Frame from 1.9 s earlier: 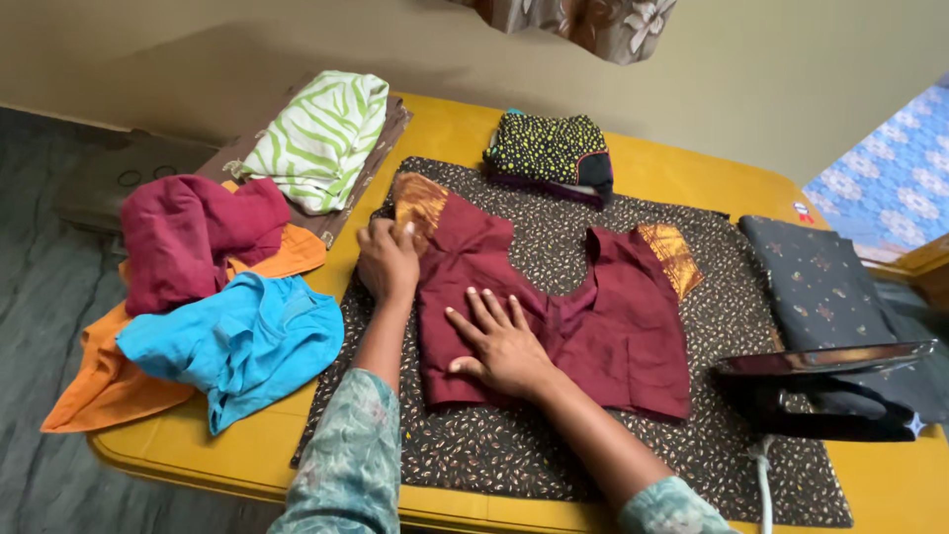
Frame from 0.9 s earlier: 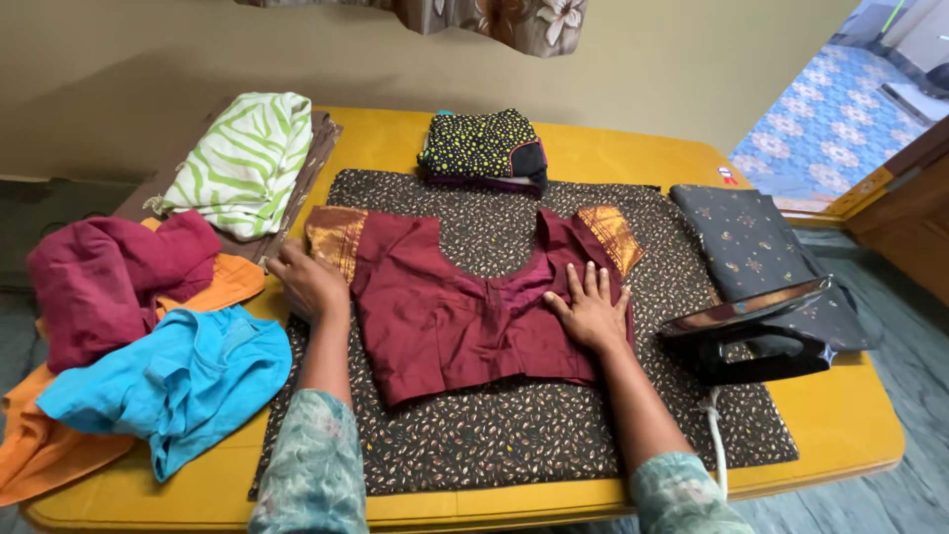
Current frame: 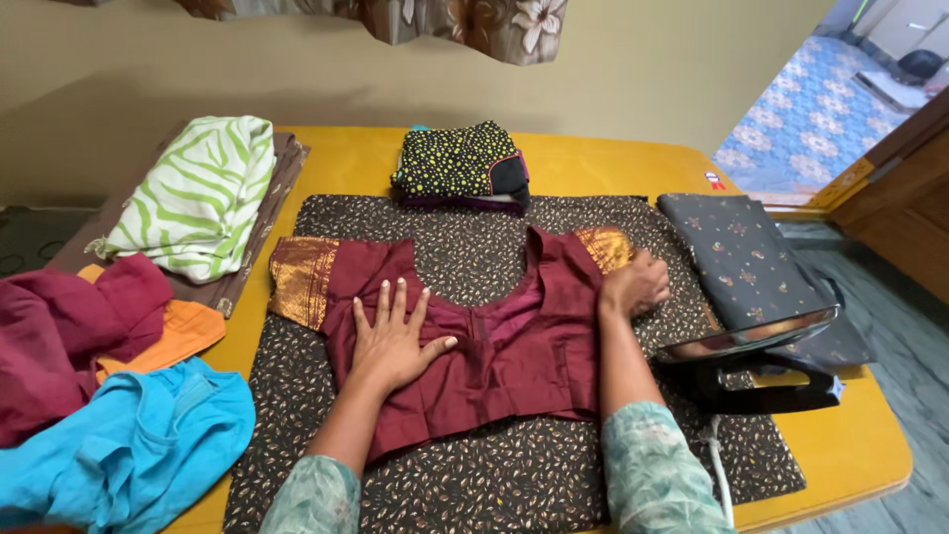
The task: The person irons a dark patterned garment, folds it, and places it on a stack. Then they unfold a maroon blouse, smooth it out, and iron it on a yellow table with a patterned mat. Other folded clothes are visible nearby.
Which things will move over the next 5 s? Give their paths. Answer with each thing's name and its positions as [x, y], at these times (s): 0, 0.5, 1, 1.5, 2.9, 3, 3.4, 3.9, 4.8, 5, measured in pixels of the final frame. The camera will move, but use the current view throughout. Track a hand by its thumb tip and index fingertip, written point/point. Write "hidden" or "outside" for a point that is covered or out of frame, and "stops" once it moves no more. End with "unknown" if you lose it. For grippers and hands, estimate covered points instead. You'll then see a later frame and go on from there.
black and chrome iron: [749, 365] [749, 365] [749, 365] [749, 365] [749, 365] [749, 365] [749, 365] [723, 340] [456, 372] [452, 368]
right hand: [622, 268]/[632, 259] [525, 265]/[531, 236] [550, 251]/[560, 230] [522, 313]/[547, 274] [548, 366]/[574, 320] [553, 363]/[578, 319] [728, 416]/[758, 423] [733, 361]/[748, 345] [448, 336]/[447, 325] [448, 338]/[446, 326]

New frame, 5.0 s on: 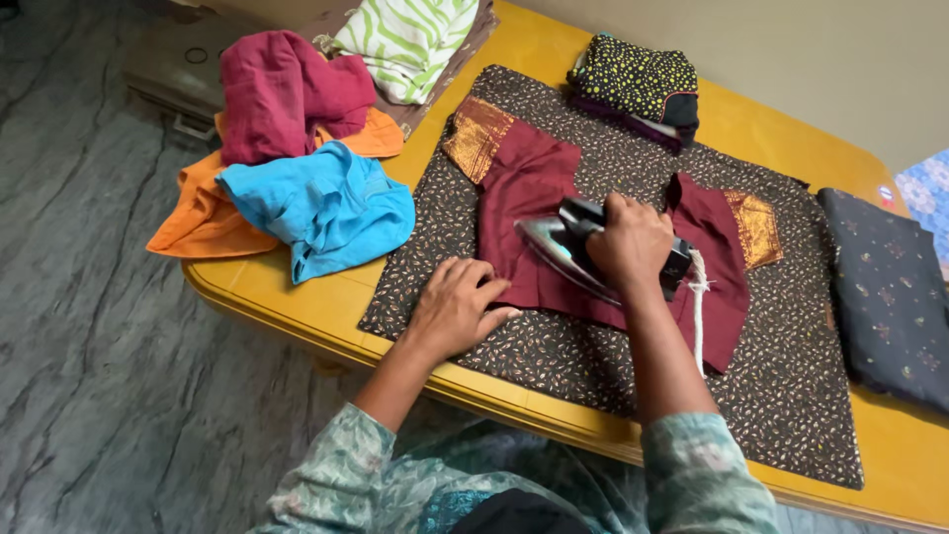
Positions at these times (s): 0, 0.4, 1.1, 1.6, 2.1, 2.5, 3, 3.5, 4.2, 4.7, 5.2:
black and chrome iron: [605, 251] [584, 269] [576, 264] [562, 226] [582, 276] [580, 235] [595, 290] [581, 244] [651, 319] [709, 334] [603, 300]
left hand: [512, 310]/[499, 291] [505, 298]/[489, 296] [504, 299]/[491, 295] [502, 297]/[490, 298] [505, 300]/[492, 299] [505, 299]/[492, 299] [495, 303]/[482, 290] [495, 304]/[479, 284] [490, 302]/[476, 278] [493, 298]/[481, 282] [488, 294]/[482, 280]
right hand: [608, 226]/[610, 215] [591, 247]/[589, 232] [543, 257]/[578, 235] [524, 189]/[567, 193] [540, 257]/[574, 247] [543, 192]/[580, 196] [555, 285]/[583, 260] [535, 210]/[573, 210] [615, 296]/[642, 281] [680, 312]/[716, 305] [566, 293]/[604, 276]

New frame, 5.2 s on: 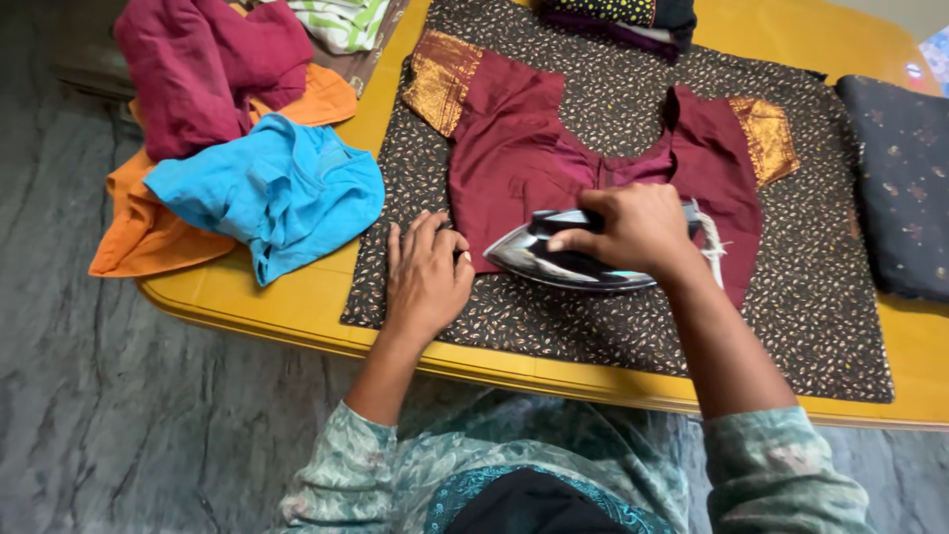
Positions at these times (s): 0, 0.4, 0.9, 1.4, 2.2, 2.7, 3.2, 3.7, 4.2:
black and chrome iron: [590, 251] [606, 251] [715, 267] [631, 257] [623, 241] [724, 265] [693, 266] [578, 190] [586, 242]
left hand: [467, 258]/[458, 244] [465, 262]/[456, 236] [464, 268]/[466, 235] [478, 275]/[498, 245] [477, 281]/[496, 249] [475, 281]/[495, 249] [477, 278]/[496, 246] [481, 280]/[496, 248] [475, 278]/[486, 245]
right hand: [550, 247]/[591, 221] [556, 228]/[601, 211] [679, 223]/[722, 235] [596, 236]/[649, 227] [576, 220]/[614, 196] [688, 231]/[735, 227] [655, 246]/[707, 236] [531, 145]/[579, 146] [536, 228]/[585, 208]

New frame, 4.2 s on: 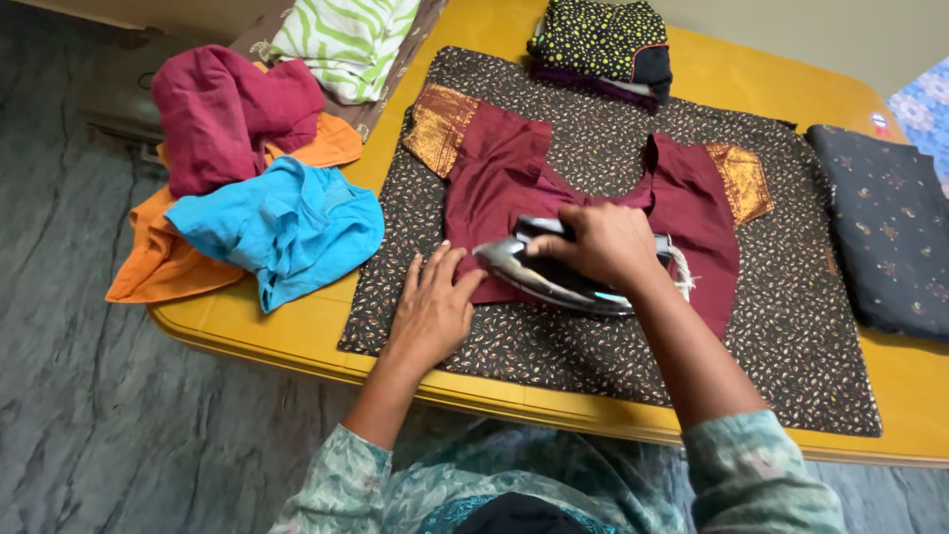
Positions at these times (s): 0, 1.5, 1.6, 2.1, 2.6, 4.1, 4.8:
black and chrome iron: [572, 267] [571, 279] [563, 269] [536, 216] [579, 281] [770, 297] [722, 206]
left hand: [470, 301]/[480, 271] [464, 289]/[454, 270] [464, 289]/[455, 270] [461, 288]/[458, 275] [463, 290]/[458, 276] [653, 299]/[660, 265] [649, 297]/[657, 262]
right hand: [526, 254]/[572, 236] [520, 264]/[568, 248] [513, 252]/[563, 238] [490, 176]/[535, 179] [530, 263]/[572, 247] [745, 249]/[787, 268] [707, 146]/[744, 175]

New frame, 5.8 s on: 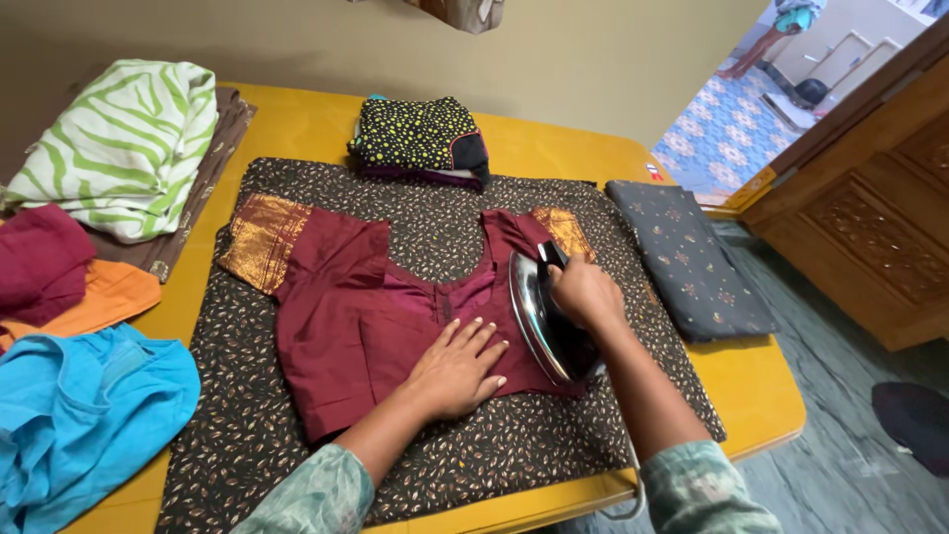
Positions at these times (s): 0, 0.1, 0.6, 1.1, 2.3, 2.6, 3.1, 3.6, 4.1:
black and chrome iron: [555, 313] [545, 295] [526, 264] [551, 339] [526, 285] [555, 348] [555, 306] [549, 258] [567, 317]
right hand: [551, 266]/[576, 269] [541, 252]/[565, 255] [520, 220]/[542, 220] [540, 292]/[566, 294] [522, 243]/[546, 236] [548, 300]/[576, 299] [556, 260]/[581, 261] [547, 217]/[569, 216] [566, 276]/[588, 270]

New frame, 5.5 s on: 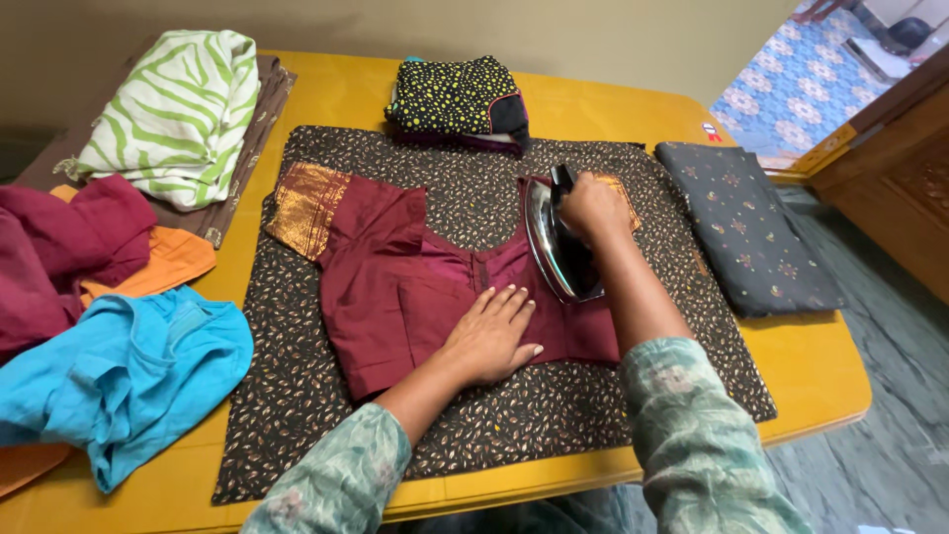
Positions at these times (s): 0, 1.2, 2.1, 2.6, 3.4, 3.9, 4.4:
black and chrome iron: [564, 237] [574, 243] [588, 289] [587, 313] [556, 229] [591, 307] [588, 270]
right hand: [569, 196]/[586, 190] [579, 201]/[599, 195] [582, 253]/[606, 241] [587, 273]/[607, 265] [561, 184]/[577, 180] [587, 262]/[616, 261] [587, 224]/[614, 223]

